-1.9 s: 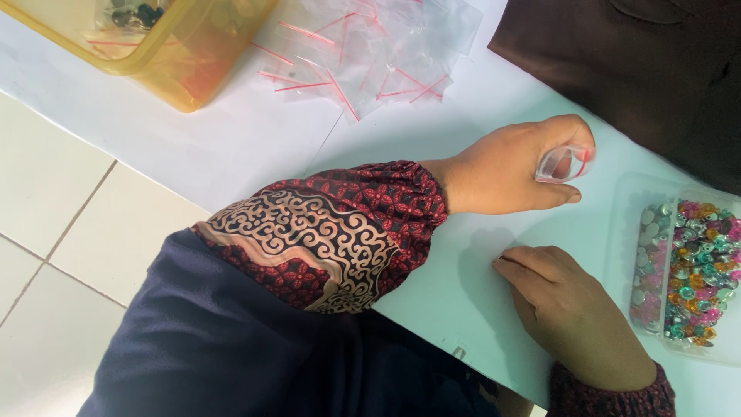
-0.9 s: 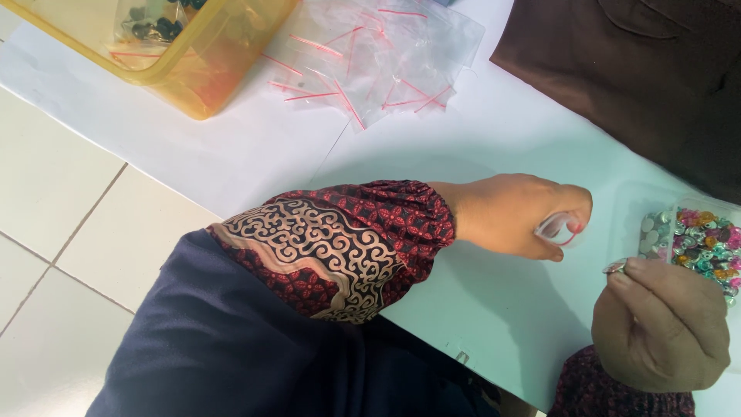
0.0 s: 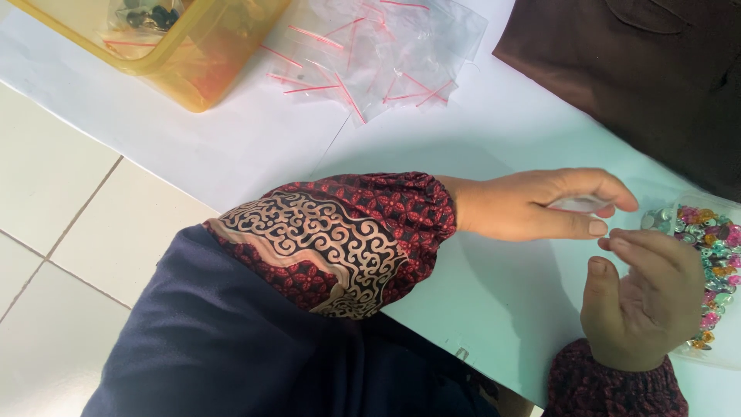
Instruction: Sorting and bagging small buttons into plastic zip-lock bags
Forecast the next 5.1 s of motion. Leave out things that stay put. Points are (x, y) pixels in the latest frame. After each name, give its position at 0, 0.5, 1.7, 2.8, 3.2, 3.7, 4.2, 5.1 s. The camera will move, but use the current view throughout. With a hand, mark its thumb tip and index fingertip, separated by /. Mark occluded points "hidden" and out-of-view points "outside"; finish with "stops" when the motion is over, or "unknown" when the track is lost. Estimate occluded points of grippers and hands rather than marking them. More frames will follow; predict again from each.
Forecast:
small clear zip-lock bag with red seal: (579, 206) (579, 223) (634, 204) (598, 225) (613, 204) (645, 196) (614, 222) (628, 222)
left hand: (600, 229)/(634, 210) (600, 234)/(650, 202) (597, 201)/(598, 215) (610, 230)/(622, 207) (627, 189)/(620, 186) (619, 226)/(634, 177) (624, 194)/(645, 140) (585, 226)/(636, 181)
right hand: (603, 251)/(615, 245) (594, 227)/(589, 226) (591, 235)/(610, 224) (592, 240)/(626, 223) (570, 244)/(583, 224) (639, 237)/(661, 218) (621, 245)/(631, 233) (657, 238)/(659, 239)

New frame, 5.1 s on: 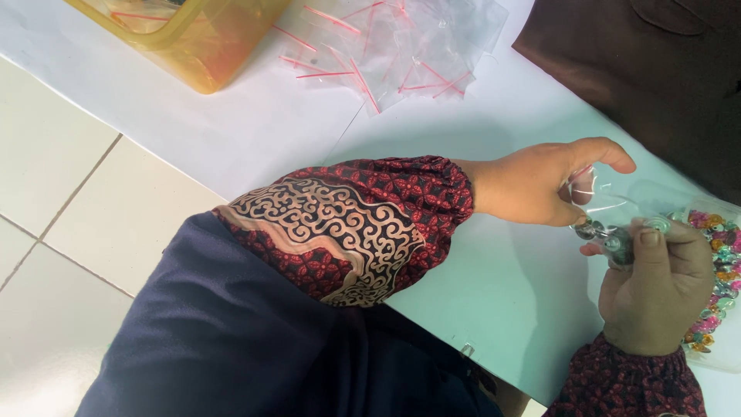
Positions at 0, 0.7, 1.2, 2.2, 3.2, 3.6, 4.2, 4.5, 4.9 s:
small clear zip-lock bag with red seal: (619, 214) (616, 196) (648, 184) (631, 180) (572, 208) (540, 211) outside outside outside
left hand: (577, 218)/(627, 173) (600, 186)/(632, 127) (597, 214)/(605, 204) (587, 207)/(574, 204) (571, 221)/(558, 231) (531, 221)/(538, 213) outside (203, 11)/outside (400, 245)/(420, 195)
right hand: (647, 230)/(649, 231) (613, 234)/(643, 211) (602, 216)/(628, 209) (592, 214)/(600, 215) unknown

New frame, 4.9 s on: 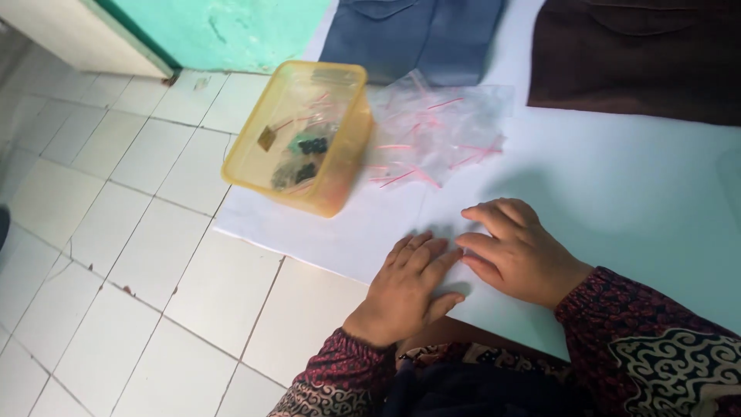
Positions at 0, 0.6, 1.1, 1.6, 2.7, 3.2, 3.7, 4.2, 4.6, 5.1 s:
silver metal button: hidden hidden hidden hidden hidden outside outside (655, 227) (638, 252) (637, 248)
left hand: (461, 294)/(461, 249) (587, 282)/(610, 248) outside outside outside outside outside (676, 221)/(672, 220) (642, 237)/(630, 240) outside
right hand: (466, 254)/(461, 242) outside outside outside outside outside outside (732, 250)/(724, 260) (696, 252)/(689, 271) outside

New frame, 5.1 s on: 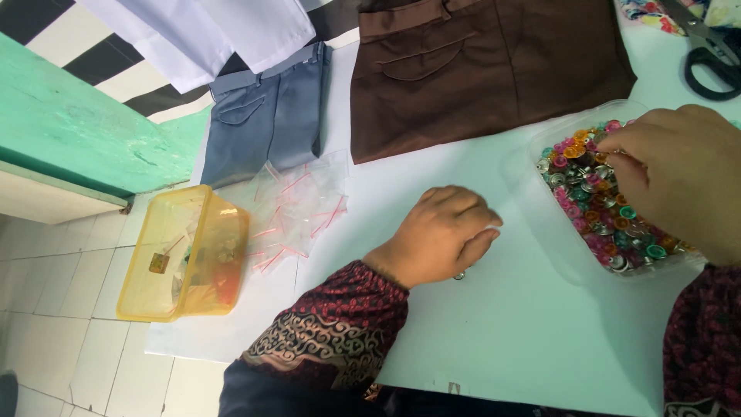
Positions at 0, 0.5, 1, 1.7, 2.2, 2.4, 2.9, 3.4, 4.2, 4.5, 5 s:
silver metal button: hidden hidden hidden hidden hidden hidden hidden hidden (504, 184) (441, 267) (455, 287)
left hand: (491, 230)/(494, 225) (564, 183)/(543, 189) (545, 170)/(549, 177) (448, 237)/(453, 237) (450, 236)/(454, 236) (447, 234)/(452, 230) (526, 178)/(528, 177) (541, 156)/(536, 163) (499, 187)/(502, 188) (438, 265)/(435, 268) (444, 280)/(441, 283)
right hand: (609, 160)/(596, 151) (592, 193)/(587, 197) (605, 176)/(610, 194) (504, 264)/(495, 268) (500, 267)/(490, 274) (515, 253)/(493, 244) (576, 161)/(568, 163) (572, 172)/(580, 165) (579, 154)/(583, 171) (502, 258)/(509, 279) (490, 282)/(490, 297)

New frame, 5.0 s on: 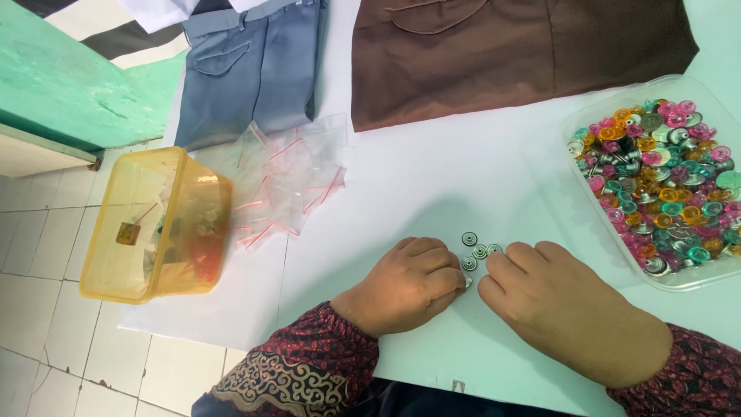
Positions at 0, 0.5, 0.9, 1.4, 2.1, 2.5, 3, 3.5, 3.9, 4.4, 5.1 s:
left hand: (462, 280)/(458, 283) (474, 274)/(469, 268) (579, 190)/(583, 185) (591, 158)/(594, 170) (471, 204)/(472, 203) (443, 235)/(440, 241) (441, 247)/(441, 252) (451, 259)/(451, 265) (443, 256)/(441, 273) (498, 227)/(496, 226) (643, 149)/(656, 140)
right hand: (511, 283)/(510, 300) (568, 247)/(575, 260) (672, 134)/(642, 135) (648, 149)/(655, 166) (639, 162)/(654, 176) (489, 272)/(506, 283) (497, 273)/(502, 279) (496, 269)/(502, 275) (521, 255)/(532, 255) (677, 171)/(677, 164) (722, 164)/(715, 177)

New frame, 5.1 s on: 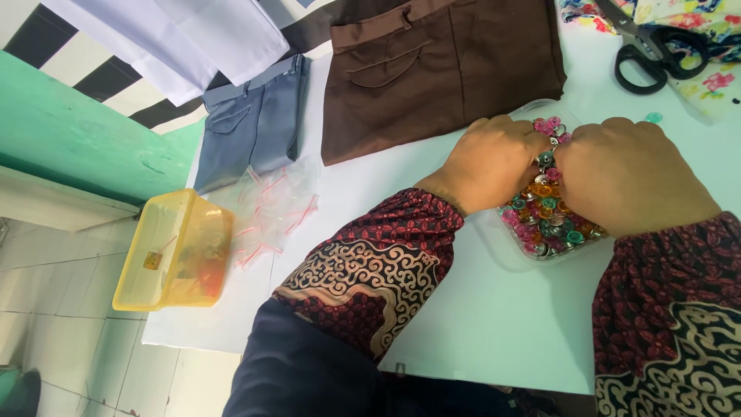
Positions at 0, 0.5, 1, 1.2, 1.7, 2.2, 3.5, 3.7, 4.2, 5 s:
left hand: (531, 165)/(538, 157) (521, 157)/(523, 164) (387, 223)/(387, 225) (378, 236)/(377, 240) (375, 254)/(368, 262) (372, 258)/(383, 242) (374, 247)/(374, 235) stops
right hand: (587, 171)/(589, 182) (571, 162)/(589, 180) (424, 249)/(433, 274) (400, 264)/(403, 275) (420, 261)/(418, 261) (437, 253)/(419, 252) (427, 247)/(403, 236) (426, 242)/(403, 231) (414, 234)/(399, 222) (421, 235)/(407, 225)

